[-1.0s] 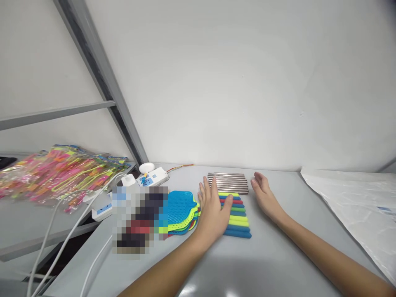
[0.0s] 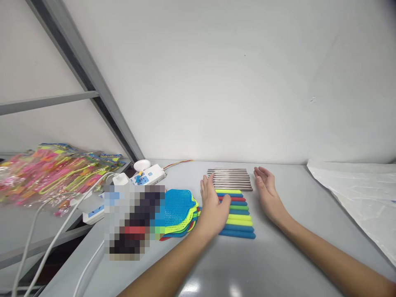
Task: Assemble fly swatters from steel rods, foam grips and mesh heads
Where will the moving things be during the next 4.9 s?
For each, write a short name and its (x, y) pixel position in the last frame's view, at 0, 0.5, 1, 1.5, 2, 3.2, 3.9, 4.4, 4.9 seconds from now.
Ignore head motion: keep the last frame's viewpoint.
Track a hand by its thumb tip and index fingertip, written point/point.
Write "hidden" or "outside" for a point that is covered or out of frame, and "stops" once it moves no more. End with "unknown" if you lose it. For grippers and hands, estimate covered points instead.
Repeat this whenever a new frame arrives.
blue foam grip: (238, 234) (238, 234) (238, 234) (250, 250) (265, 268) (291, 268) (294, 259) (264, 231) (265, 239)
telescopic steel rod: (227, 169) (227, 169) (227, 169) (220, 170) (224, 157) (285, 211) (285, 211) (282, 209) (300, 207)
left hand: (223, 195)/(214, 174) (257, 241)/(253, 235) (254, 242)/(247, 231) (254, 243)/(249, 247) (273, 265)/(264, 259) (290, 280)/(284, 264) (279, 271)/(272, 264) (263, 238)/(268, 244) (265, 251)/(270, 256)
right hand: (259, 179)/(259, 168) (252, 188)/(248, 189) (235, 174)/(233, 176) (214, 168)/(216, 172) (222, 157)/(222, 159) (291, 188)/(281, 199) (284, 194)/(280, 202) (282, 197)/(274, 203) (328, 184)/(310, 197)

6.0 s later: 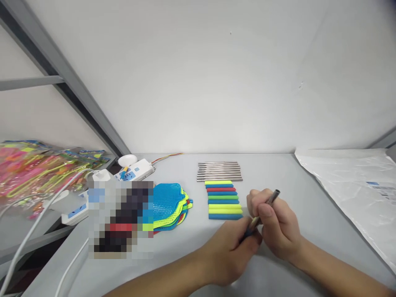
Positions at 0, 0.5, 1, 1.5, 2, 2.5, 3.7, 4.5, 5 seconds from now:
blue foam grip: (246, 236) (252, 234) (254, 233) (252, 231) (257, 233) (264, 220) (227, 192) (209, 191) (211, 193)
telescopic steel rod: (262, 210) (268, 216) (273, 221) (267, 217) (281, 215) (287, 184) (260, 188) (224, 217) (229, 217)
left hand: (260, 237)/(257, 246) (262, 243)/(265, 244) (256, 245)/(266, 231) (254, 241)/(264, 232) (259, 247)/(259, 244) (263, 243)/(248, 250) (204, 191)/(208, 211) (200, 171)/(211, 190) (203, 169)/(209, 199)

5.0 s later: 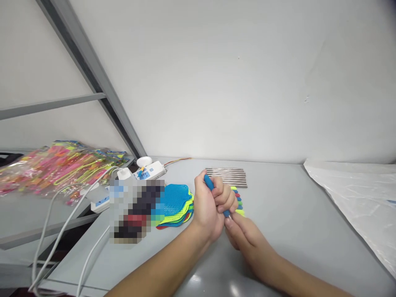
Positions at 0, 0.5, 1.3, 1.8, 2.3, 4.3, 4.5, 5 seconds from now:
blue foam grip: (215, 193) (212, 192) (212, 196) (216, 201) (237, 197) (206, 264) (202, 262) (226, 253)
telescopic steel rod: (230, 217) (228, 215) hidden hidden (264, 199) (249, 238) (241, 233) (245, 213)
blue mesh swatter head: (174, 200) (174, 200) (174, 200) (174, 200) (174, 200) (195, 188) (231, 159) (260, 176)
left hand: (209, 172)/(212, 197) (208, 172)/(208, 197) (205, 178)/(210, 204) (200, 180)/(218, 195) (218, 188)/(229, 200) (251, 237)/(243, 246) (248, 227)/(237, 262) (245, 200)/(257, 217)
right hand: (225, 219)/(231, 236) (224, 215)/(232, 233) (224, 219)/(225, 233) (225, 219)/(234, 240) (265, 198)/(268, 203) (207, 186)/(204, 184) (242, 164)/(242, 170) (270, 180)/(270, 192)

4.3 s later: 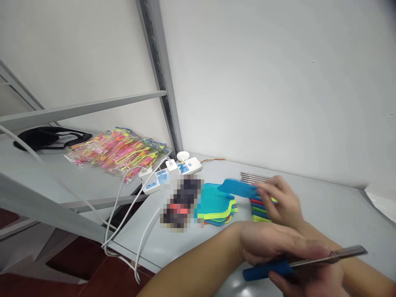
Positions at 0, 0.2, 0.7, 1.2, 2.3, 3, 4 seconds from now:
blue foam grip: (268, 270) (272, 268) (280, 264) (281, 275) (276, 273) (268, 262) (276, 266)
telescopic steel rod: (327, 258) (323, 251) (301, 228) (298, 219) (304, 225) hidden (321, 212)
blue mesh swatter head: (239, 189) (285, 166) (317, 191) (312, 193) (320, 201) (326, 208) (350, 184)
left hand: (334, 258)/(313, 264) (333, 246)/(321, 280) (300, 213)/(319, 236) (300, 221)/(308, 231) (306, 228)/(312, 247) stops
right hand: (263, 190)/(255, 187) (306, 175)/(302, 181) (334, 198)/(333, 212) (323, 206)/(321, 223) (326, 208)/(336, 228) (314, 209)/(325, 232) (311, 209)/(313, 234)

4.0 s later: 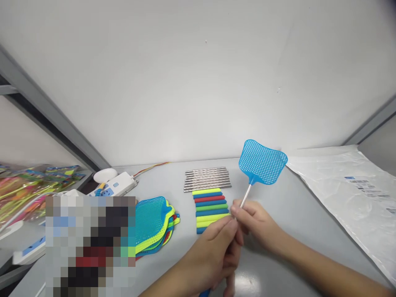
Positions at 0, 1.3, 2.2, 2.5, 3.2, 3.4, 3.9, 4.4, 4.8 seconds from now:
blue foam grip: (205, 293) (194, 296) (186, 289) (187, 283) (167, 268) (160, 262) (166, 270) (167, 278) (170, 281)
telescopic steel rod: (244, 199) (257, 194) (271, 182) (268, 180) (293, 176) (289, 181) (292, 175) (294, 175) (290, 180)
blue mesh swatter head: (262, 162) (292, 140) (320, 122) (319, 120) (370, 100) (368, 101) (362, 105) (356, 108) (349, 122)
left hand: (236, 221)/(240, 242) (239, 225)/(242, 247) (236, 224)/(244, 243) (233, 227)/(240, 247) (223, 227)/(222, 252) (223, 226)/(216, 250) (224, 226)/(221, 252) (228, 230)/(225, 256) (232, 232)/(231, 257)
right hand: (235, 200)/(243, 223) (237, 195)/(250, 219) unknown

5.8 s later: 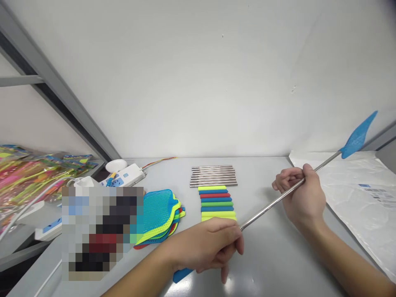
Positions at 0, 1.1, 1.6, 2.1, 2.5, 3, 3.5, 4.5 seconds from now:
blue foam grip: (185, 272) (188, 269) (192, 268) (191, 267) (194, 273) (204, 263) (226, 256) (268, 239)
telescopic steel rod: (288, 192) (263, 201) (247, 207) (247, 204) (238, 216) (234, 220) (249, 212) (265, 202)
blue mesh swatter head: (358, 137) (313, 157) (280, 170) (277, 166) (263, 183) (262, 181) (271, 176) (262, 173)
left hand: (242, 229)/(241, 252) (237, 226)/(240, 246) (236, 219)/(240, 240) (235, 217)/(241, 242) (237, 217)/(242, 242) (236, 215)/(246, 237) (246, 223)/(247, 239) (266, 275)/(276, 262)
right hand: (305, 164)/(286, 178) (284, 167)/(265, 175) (258, 182)/(234, 185) (285, 159)/(279, 157) (272, 174)/(265, 175) (266, 173)/(260, 173) (272, 168)/(269, 165) (271, 164)/(270, 167)

